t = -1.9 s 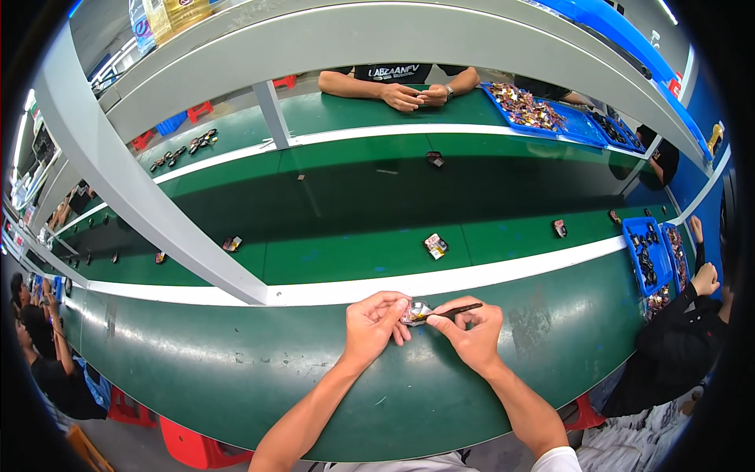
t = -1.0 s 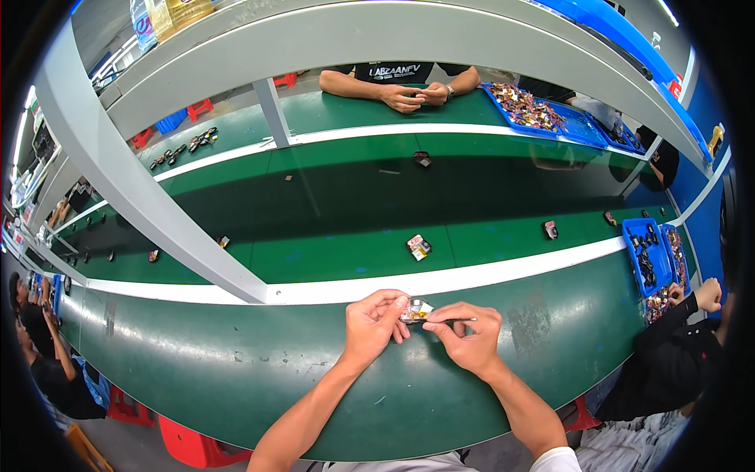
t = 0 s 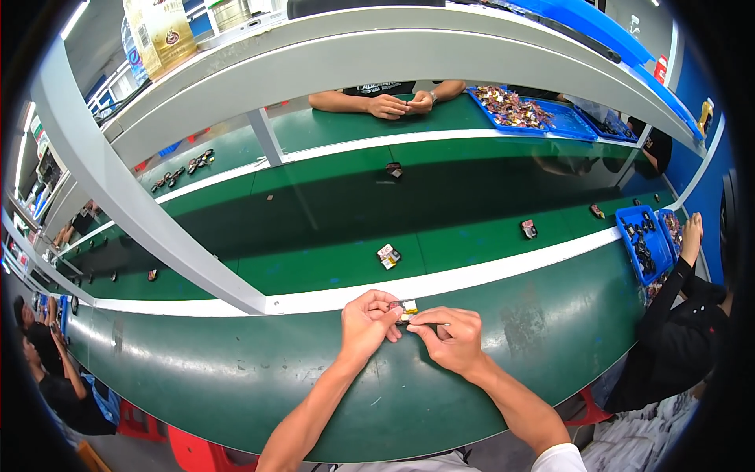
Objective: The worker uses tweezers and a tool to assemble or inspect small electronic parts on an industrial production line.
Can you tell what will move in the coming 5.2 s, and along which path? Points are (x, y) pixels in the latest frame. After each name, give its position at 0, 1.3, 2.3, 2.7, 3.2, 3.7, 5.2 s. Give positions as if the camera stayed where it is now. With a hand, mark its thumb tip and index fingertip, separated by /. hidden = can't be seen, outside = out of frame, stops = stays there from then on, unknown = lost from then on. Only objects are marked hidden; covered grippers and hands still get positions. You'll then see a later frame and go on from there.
small black electronic module with battery: (406, 310) (231, 254) stops
small black electronic module with battery: (388, 256) (380, 285) (400, 305) stops
black tweezers: (434, 324) (442, 299) (437, 305) (438, 303) (439, 304) (438, 306) (437, 312)
left hand: (400, 308)/(398, 301) (368, 271)/(368, 273) (396, 302)/(398, 298) (398, 303)/(400, 299) stops
right hand: (419, 322)/(420, 321) (431, 306)/(438, 298) (427, 308)/(433, 303) (427, 306)/(432, 302) (426, 310)/(429, 304) (426, 312)/(429, 305) (423, 316)/(429, 309)

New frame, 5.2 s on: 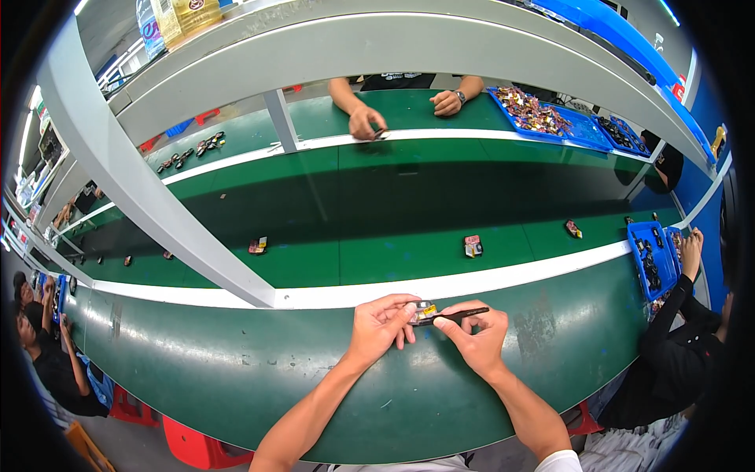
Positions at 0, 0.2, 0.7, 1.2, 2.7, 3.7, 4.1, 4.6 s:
small black electronic module with battery: (423, 313) (424, 313) (423, 312) (432, 317) (317, 249) stops
small black electronic module with battery: (473, 247) (473, 247) (473, 247) (473, 247) (438, 319) (431, 322) stops
black tweezers: (454, 315) (452, 319) (453, 329) (451, 330) (464, 299) (457, 307) stops
right hand: (440, 318)/(446, 312) (438, 321)/(445, 315) (435, 327)/(441, 326) (432, 325)/(436, 326) (449, 307)/(456, 298) (440, 315)/(444, 308) stops

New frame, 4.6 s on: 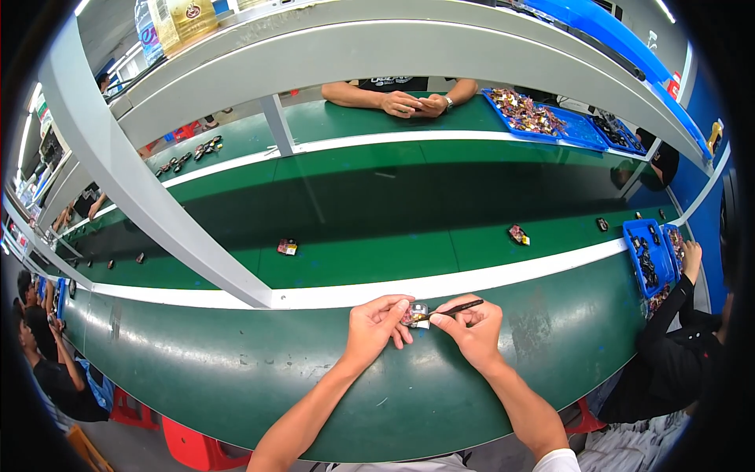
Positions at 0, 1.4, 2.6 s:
small black electronic module with battery: (416, 315) (415, 314) (381, 250)
left hand: (405, 304)/(412, 301) (406, 308)/(413, 301) (368, 244)/(370, 244)

